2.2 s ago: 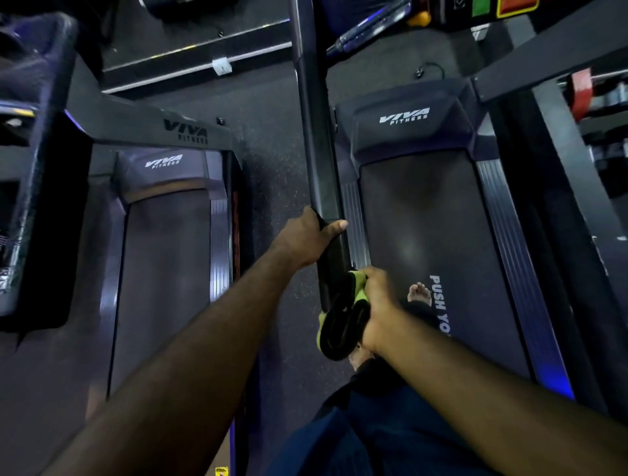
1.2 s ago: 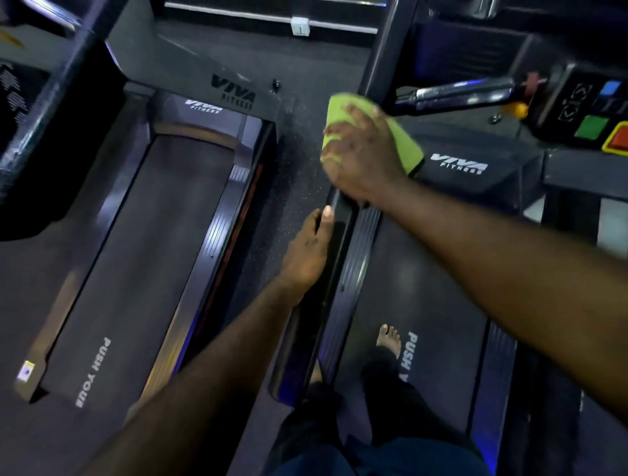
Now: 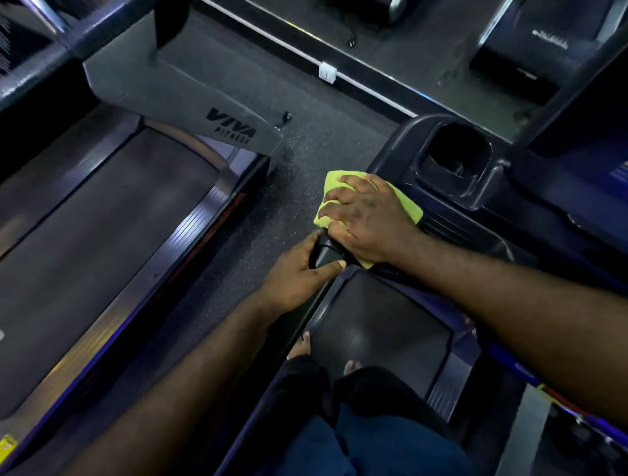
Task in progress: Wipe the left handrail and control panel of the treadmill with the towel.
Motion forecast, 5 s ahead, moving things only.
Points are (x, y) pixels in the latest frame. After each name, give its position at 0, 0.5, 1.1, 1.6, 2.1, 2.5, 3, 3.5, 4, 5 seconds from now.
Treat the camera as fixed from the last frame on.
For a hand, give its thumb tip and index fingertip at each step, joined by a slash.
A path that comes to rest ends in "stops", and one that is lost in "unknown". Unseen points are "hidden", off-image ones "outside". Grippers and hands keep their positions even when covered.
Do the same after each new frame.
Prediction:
lime green and grey towel: (365, 208) (405, 160) (417, 134) (410, 148) (422, 123) (432, 120) (414, 129) (364, 191) (370, 163) (423, 171)
left hand: (342, 265)/(328, 237) (373, 227)/(342, 199) (370, 208)/(348, 195) (380, 196)/(356, 170) (384, 203)/(352, 172) (400, 230)/(351, 170) (403, 235)/(338, 181) (367, 281)/(321, 226) (373, 275)/(329, 212) (399, 176)/(368, 154)
right hand: (330, 223)/(328, 218) (375, 159)/(379, 138) (380, 141)/(406, 119) (369, 157)/(386, 134) (403, 117)/(419, 109) (410, 105)/(419, 106) (371, 145)/(375, 133) (331, 215)/(328, 196) (355, 191)/(351, 173) (423, 172)/(428, 145)

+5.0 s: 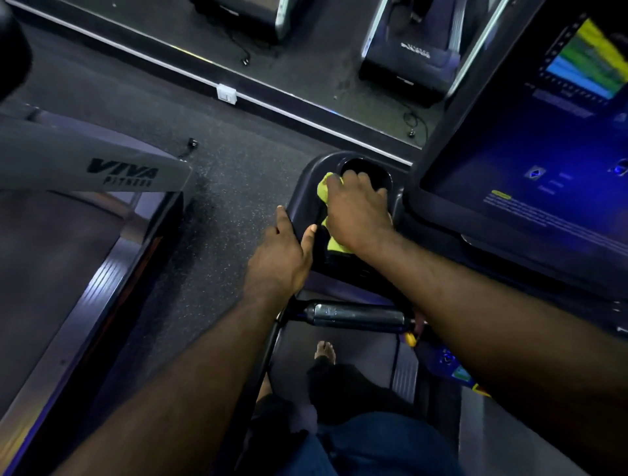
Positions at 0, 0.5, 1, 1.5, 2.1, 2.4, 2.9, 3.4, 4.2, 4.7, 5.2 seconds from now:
lime green and grey towel: (336, 214) (359, 249) (338, 232) (370, 227) (348, 263) (362, 284) (339, 282) (364, 281) (397, 278) (395, 282) (386, 334)
left hand: (314, 226)/(279, 204) (316, 224)/(282, 205) (320, 225)/(282, 208) (318, 226)/(283, 209) (308, 221)/(284, 206) (316, 222)/(287, 210) (313, 224)/(285, 209) (318, 223)/(288, 211) (327, 263)/(300, 226) (327, 257)/(298, 225) (329, 229)/(300, 228)
right hand: (336, 215)/(334, 188) (349, 223)/(347, 211) (339, 214)/(348, 195) (358, 203)/(356, 193) (341, 285)/(327, 292) (369, 281)/(333, 297) (359, 280)/(330, 283) (387, 271)/(352, 271) (405, 278)/(386, 257) (398, 277)/(383, 251) (420, 406)/(369, 294)

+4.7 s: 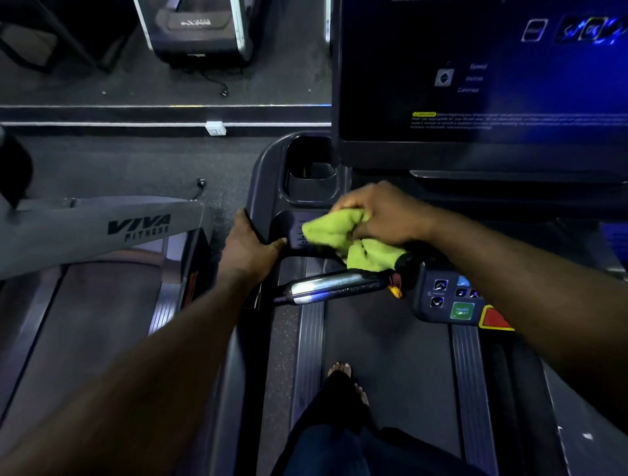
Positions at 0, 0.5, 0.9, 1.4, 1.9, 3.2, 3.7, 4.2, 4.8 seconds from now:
lime green and grey towel: (351, 238) (354, 291) (296, 283) (332, 282) (308, 296) (332, 288) (288, 293) (288, 286) (298, 279)
left hand: (290, 238)/(256, 217) (275, 210)/(259, 219) (268, 207)/(255, 215) (268, 208)/(255, 211) (273, 211)/(261, 218) (279, 211)/(258, 212) stops
right hand: (353, 233)/(328, 212) (408, 353)/(327, 257) (287, 305)/(284, 290) (335, 303)/(332, 281) (283, 325)/(301, 295) (318, 315)/(333, 270) (296, 314)/(295, 280) (278, 314)/(290, 281) (275, 290)/(306, 272)

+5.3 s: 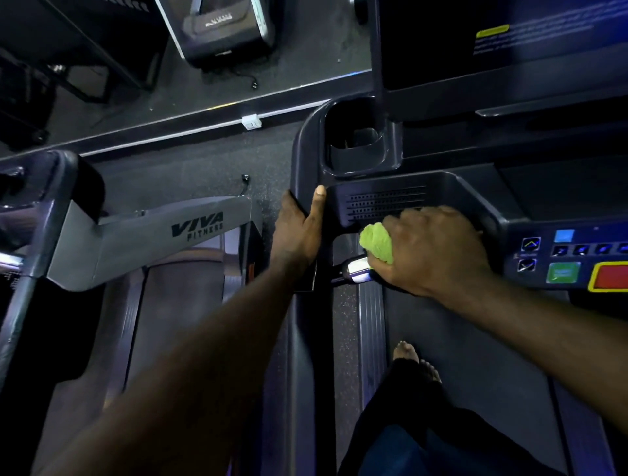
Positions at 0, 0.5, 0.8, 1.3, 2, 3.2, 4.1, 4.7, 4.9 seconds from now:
lime green and grey towel: (381, 242) (370, 278) (441, 315) (368, 276) (394, 312) (336, 126) (344, 115) (326, 108) (328, 103)
left hand: (322, 187)/(306, 193) (311, 194)/(299, 196) (313, 188)/(304, 193) (312, 186)/(306, 198) (339, 209)/(303, 196) (329, 216)/(299, 203) stops
right hand: (367, 251)/(400, 237) (369, 285)/(369, 264) (471, 281)/(434, 270) (361, 248)/(366, 244) (363, 289)/(367, 287) (328, 162)/(339, 129) (321, 109)/(337, 104) (315, 167)/(340, 101) (282, 154)/(342, 130)

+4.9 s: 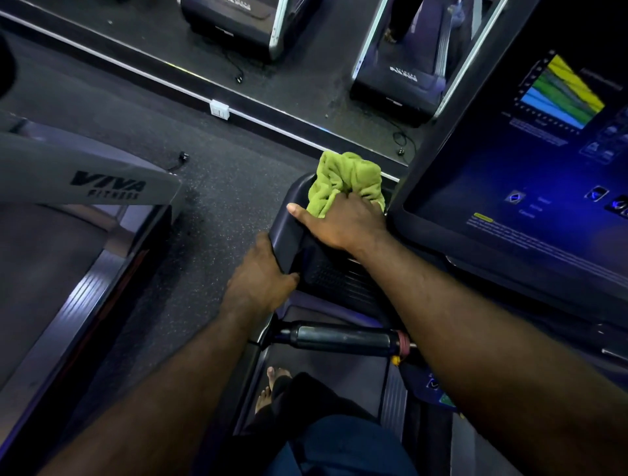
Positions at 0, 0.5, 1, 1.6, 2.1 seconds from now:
lime green and grey towel: (345, 183) (348, 187) (345, 194) (335, 203) (347, 202)
right hand: (289, 202)/(339, 204) (307, 184)/(338, 193) (355, 169)/(337, 179) (321, 190)/(358, 201) (297, 219)/(346, 185)

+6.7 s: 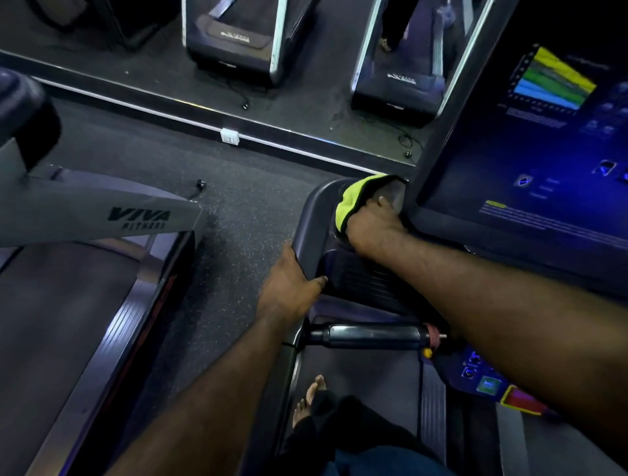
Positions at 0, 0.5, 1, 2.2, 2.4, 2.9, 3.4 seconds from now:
lime green and grey towel: (368, 199) (364, 216) (361, 233) (379, 243) (385, 249) (418, 301) outside
left hand: (323, 277)/(299, 253) (327, 278)/(300, 246) (328, 276)/(303, 249) (327, 277)/(321, 230) (324, 298)/(321, 254) (352, 393)/(322, 348) outside

